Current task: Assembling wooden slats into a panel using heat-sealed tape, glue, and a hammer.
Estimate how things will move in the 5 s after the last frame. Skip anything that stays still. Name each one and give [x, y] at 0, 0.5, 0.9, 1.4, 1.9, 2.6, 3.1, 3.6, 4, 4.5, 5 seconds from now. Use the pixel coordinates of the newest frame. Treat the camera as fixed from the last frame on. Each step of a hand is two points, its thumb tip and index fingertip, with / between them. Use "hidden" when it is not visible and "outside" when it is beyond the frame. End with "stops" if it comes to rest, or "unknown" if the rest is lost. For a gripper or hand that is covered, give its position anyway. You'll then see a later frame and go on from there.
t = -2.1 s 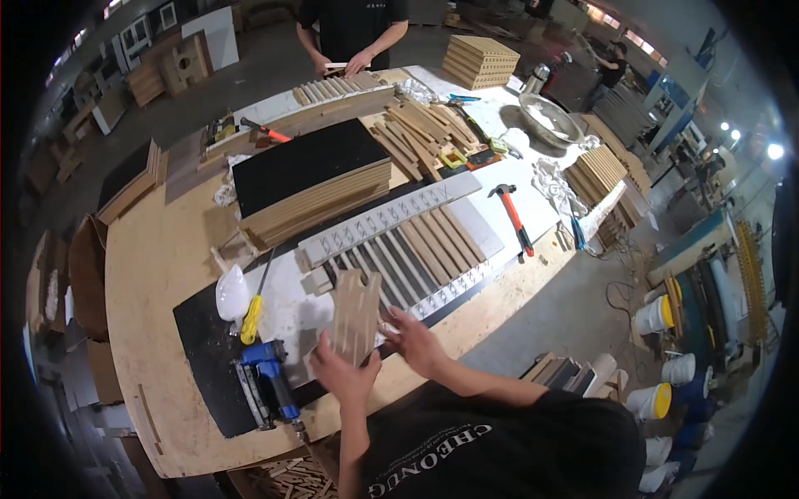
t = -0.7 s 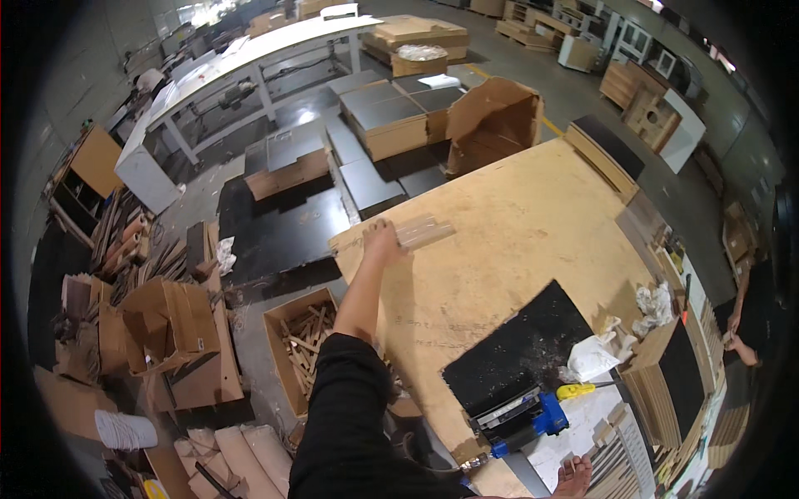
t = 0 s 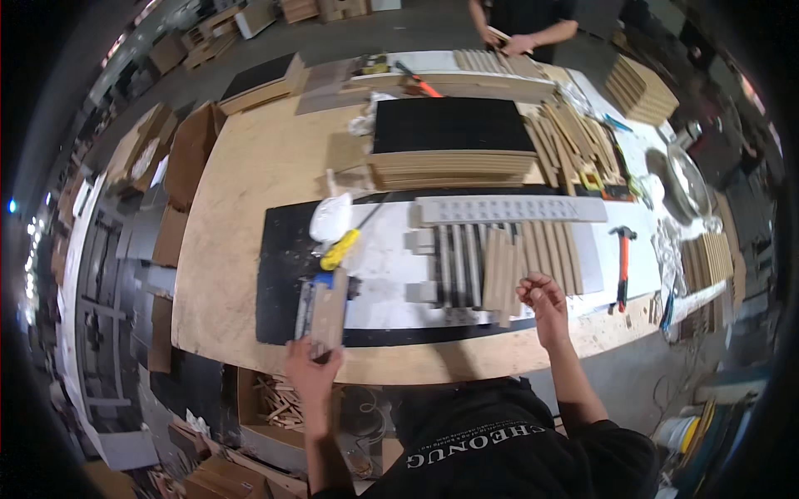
small bunch of wooden slats: [327, 312] [408, 288] [399, 298] stops
left hand: [338, 350]/[315, 338] [446, 321]/[414, 304] [469, 311]/[459, 305] [461, 313]/[457, 312] [494, 325]/[489, 327] [489, 314]/[479, 312] [496, 315]/[483, 312] [503, 315]/[497, 305] [489, 312]/[483, 297] [476, 315]/[467, 296] [497, 309]/[493, 301]
right hand: [533, 292]/[531, 277] [570, 330]/[565, 315] [505, 323]/[509, 312] [513, 316]/[515, 309] [515, 314]/[518, 310] [520, 318]/[521, 316] [521, 321]/[521, 316] [514, 319]/[516, 313] [514, 311]/[514, 311] [524, 313]/[526, 309] [524, 302]/[525, 300]

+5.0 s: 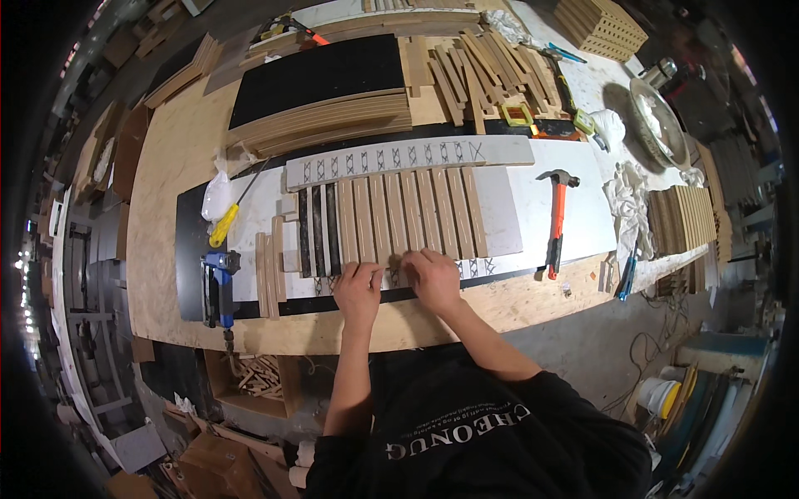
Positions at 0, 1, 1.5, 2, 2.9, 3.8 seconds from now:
small bunch of wooden slats: [270, 268] [288, 266] [333, 251] [330, 245] stops
wooden slat: hidden [284, 267] [281, 258] [282, 258] [308, 245] [305, 232]
left hand: [380, 273]/[374, 264] [306, 313]/[286, 301] [331, 294]/[327, 286] [300, 296]/[288, 293] [318, 291]/[304, 281] [332, 291]/[321, 280]
right hand: [410, 265]/[409, 262] [414, 289]/[416, 279] [418, 290]/[419, 281] [417, 290]/[419, 282] [414, 294]/[414, 286] [413, 297]/[415, 290]

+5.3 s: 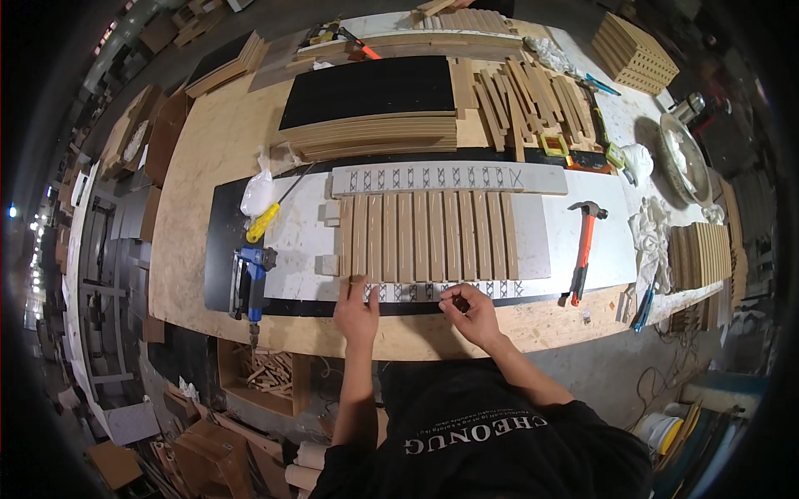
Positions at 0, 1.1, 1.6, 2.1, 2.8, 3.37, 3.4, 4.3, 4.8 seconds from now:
white glue bag: [257, 193] [256, 197] [291, 268] [262, 276] [331, 225] [339, 225] [340, 225] [340, 210] [341, 190]
left hand: [374, 287]/[365, 277] [266, 208]/[246, 191] [266, 292]/[270, 260] [229, 271]/[277, 237] [321, 253]/[319, 206] [331, 252]/[333, 211] [331, 252]/[333, 211] [331, 232]/[331, 194] [334, 212]/[333, 175]
right hand: [444, 304]/[445, 298] [447, 292]/[451, 286] [297, 275]/[322, 252] [360, 304]/[383, 269] [490, 296]/[515, 290] stops

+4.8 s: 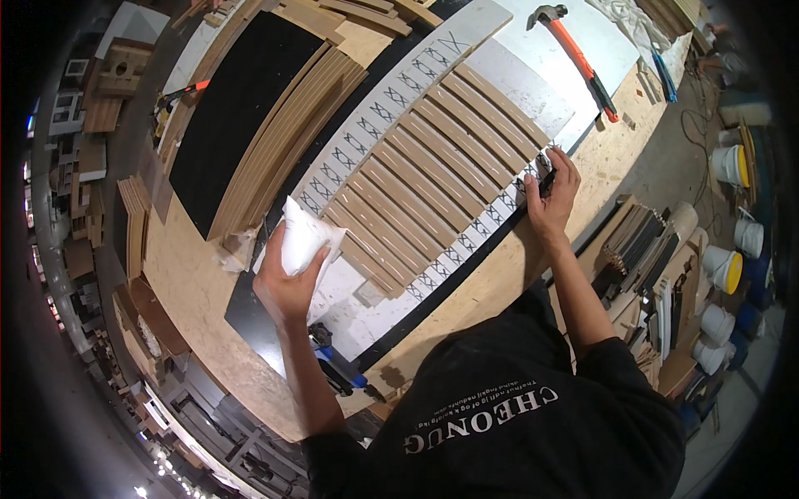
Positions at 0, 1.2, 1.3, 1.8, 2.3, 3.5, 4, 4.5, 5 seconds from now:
white glue bag: [306, 238] [320, 272] [315, 268] [294, 237] [372, 266] [386, 235] [357, 203] [338, 191] [365, 179]
left hand: [323, 251]/[286, 225] [336, 285]/[300, 259] [330, 282]/[294, 256] [306, 252]/[269, 227] [386, 283]/[347, 248] [400, 252]/[362, 214] [373, 223]/[335, 188] [356, 205]/[312, 177] [375, 196]/[343, 160]

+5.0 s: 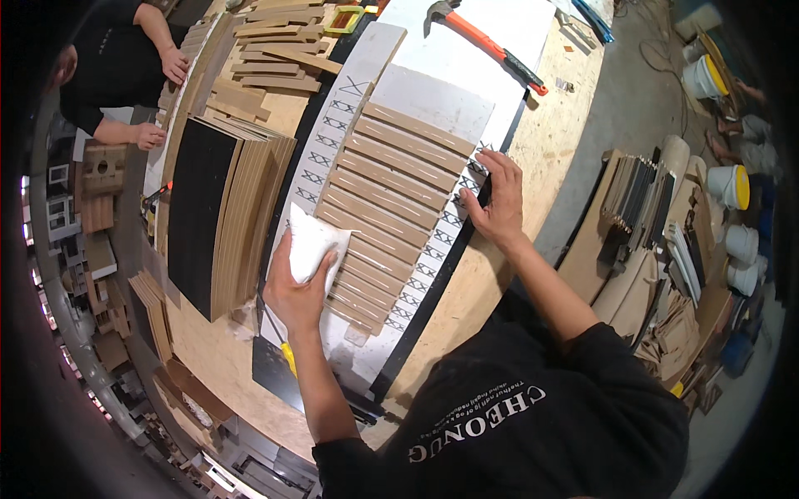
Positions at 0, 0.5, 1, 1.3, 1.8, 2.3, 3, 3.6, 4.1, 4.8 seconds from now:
white glue bag: [313, 243] [290, 229] [336, 228] [314, 220] [332, 215] [319, 198] [353, 193] [319, 178] [342, 182] [329, 157]
left hand: [327, 255]/[289, 233] [307, 239]/[269, 220] [350, 244]/[313, 214] [329, 232]/[292, 205] [348, 229]/[308, 198] [331, 210]/[298, 183] [369, 210]/[330, 177] [331, 190]/[296, 164] [360, 194]/[313, 166] [345, 168]/[310, 143]

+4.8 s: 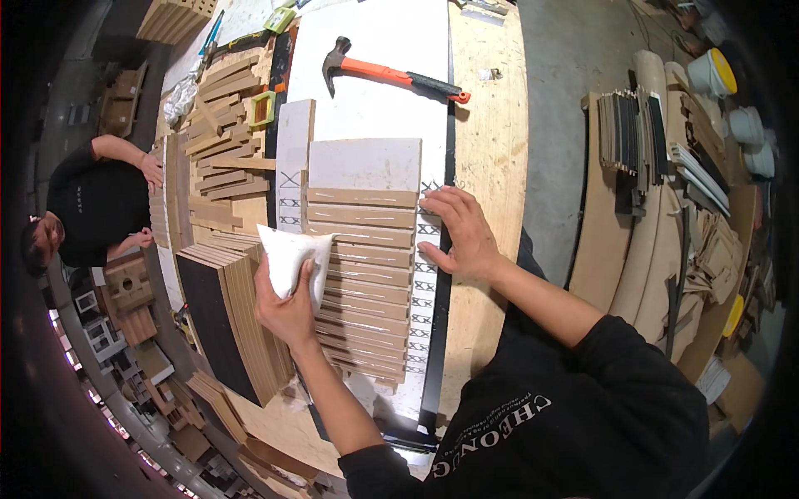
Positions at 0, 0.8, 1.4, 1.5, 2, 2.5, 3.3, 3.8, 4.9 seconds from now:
white glue bag: [292, 258] [321, 237] [289, 239] [309, 231] [319, 214] [276, 240] [336, 437] [328, 401] [299, 407]
left hand: [309, 262]/[272, 253] [333, 246]/[296, 228] [308, 241]/[264, 230] [327, 236]/[279, 220] [333, 223]/[293, 205] [287, 240]/[252, 234] [346, 443]/[336, 440] [332, 404]/[318, 404] [299, 404]/[287, 409]

